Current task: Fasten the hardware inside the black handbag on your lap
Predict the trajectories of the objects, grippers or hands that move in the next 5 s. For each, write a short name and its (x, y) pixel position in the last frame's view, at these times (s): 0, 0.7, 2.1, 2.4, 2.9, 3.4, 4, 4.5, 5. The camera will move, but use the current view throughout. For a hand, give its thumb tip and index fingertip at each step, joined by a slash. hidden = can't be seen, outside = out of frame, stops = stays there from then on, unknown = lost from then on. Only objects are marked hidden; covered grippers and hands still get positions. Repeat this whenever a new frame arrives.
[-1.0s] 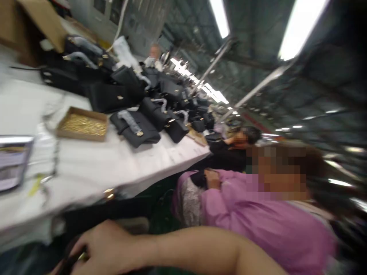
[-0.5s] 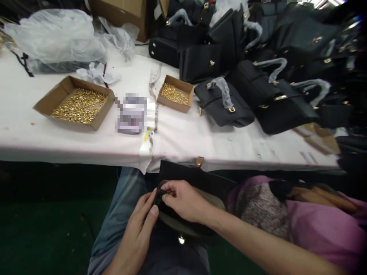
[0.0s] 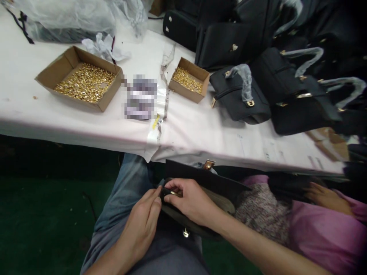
black handbag with gold clasp: (198, 206) (199, 213) (200, 219) (203, 223) (205, 227) (205, 226) (198, 222) (197, 220) (194, 216)
left hand: (160, 197)/(169, 185) (160, 202)/(168, 188) (159, 211)/(166, 200) (157, 216)/(164, 201) (159, 213)/(166, 204) (160, 212)/(168, 206) (163, 214)/(173, 204) (164, 217)/(171, 211) (162, 214)/(167, 213)
right hand: (167, 197)/(163, 193) (167, 195)/(165, 195) (174, 207)/(174, 210) (170, 209)/(168, 213) (171, 208)/(169, 212) (171, 211)/(168, 211) (175, 213)/(174, 214) (176, 215)/(177, 222) (174, 214)/(176, 216)

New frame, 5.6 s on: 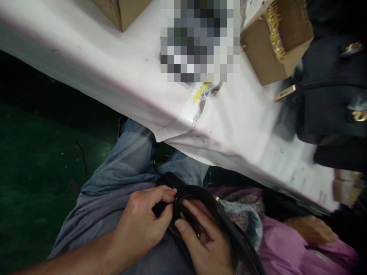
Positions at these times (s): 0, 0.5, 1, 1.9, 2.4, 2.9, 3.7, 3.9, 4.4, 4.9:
black handbag with gold clasp: (206, 225) (205, 227) (204, 226) (213, 236) (213, 218) (187, 197) (179, 195) stops
left hand: (168, 204)/(177, 204) (170, 207)/(180, 203) (169, 204)/(178, 199) (171, 200)/(183, 191) (170, 180)/(175, 179) (157, 167)/(160, 174) (141, 169)/(150, 169) (144, 172)/(152, 172) (143, 170)/(151, 171) (142, 172)/(148, 172)
right hand: (181, 217)/(181, 204) (183, 211)/(185, 204) (182, 210)/(184, 198) (188, 203)/(181, 195) (182, 186)/(175, 184) (163, 172)/(160, 174) (148, 175)/(151, 175) (151, 174)/(150, 174) (153, 172)/(148, 173) (150, 175)/(146, 173)

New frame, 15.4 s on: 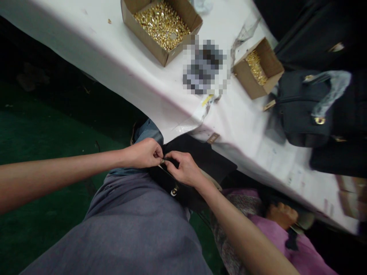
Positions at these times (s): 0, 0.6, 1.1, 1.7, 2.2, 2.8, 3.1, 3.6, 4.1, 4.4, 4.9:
left hand: (159, 161)/(160, 165) (159, 162)/(159, 165) (158, 161)/(159, 164) (152, 163)/(152, 167) (153, 162)/(155, 166) (153, 163)/(153, 166) (154, 164)/(153, 167) (153, 164)/(151, 168) (151, 165)/(152, 169) (153, 165)/(153, 168) (156, 165)/(156, 169)
right hand: (167, 162)/(164, 163) (167, 163)/(163, 164) (167, 164)/(162, 163) (158, 170)/(156, 167) (160, 167)/(157, 164) (160, 167)/(157, 165) (161, 167)/(158, 165) (161, 167)/(157, 166) (158, 169)/(156, 170) (161, 169)/(157, 169) (164, 168)/(162, 170)

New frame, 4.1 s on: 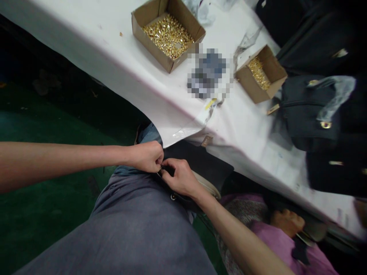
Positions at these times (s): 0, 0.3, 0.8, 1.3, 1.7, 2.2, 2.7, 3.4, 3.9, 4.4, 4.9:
left hand: (155, 166)/(156, 170) (157, 166)/(157, 169) (160, 166)/(160, 170) (158, 166)/(158, 170) (158, 166)/(158, 169) (163, 165)/(166, 168) (164, 165)/(167, 170) (164, 165)/(163, 174) (162, 166)/(165, 174) (162, 165)/(164, 172) (162, 165)/(164, 170)
right hand: (162, 170)/(160, 171) (164, 170)/(161, 170) (168, 169)/(166, 172) (164, 168)/(163, 170) (163, 169)/(161, 172) (166, 162)/(165, 165) (167, 163)/(166, 166) stops

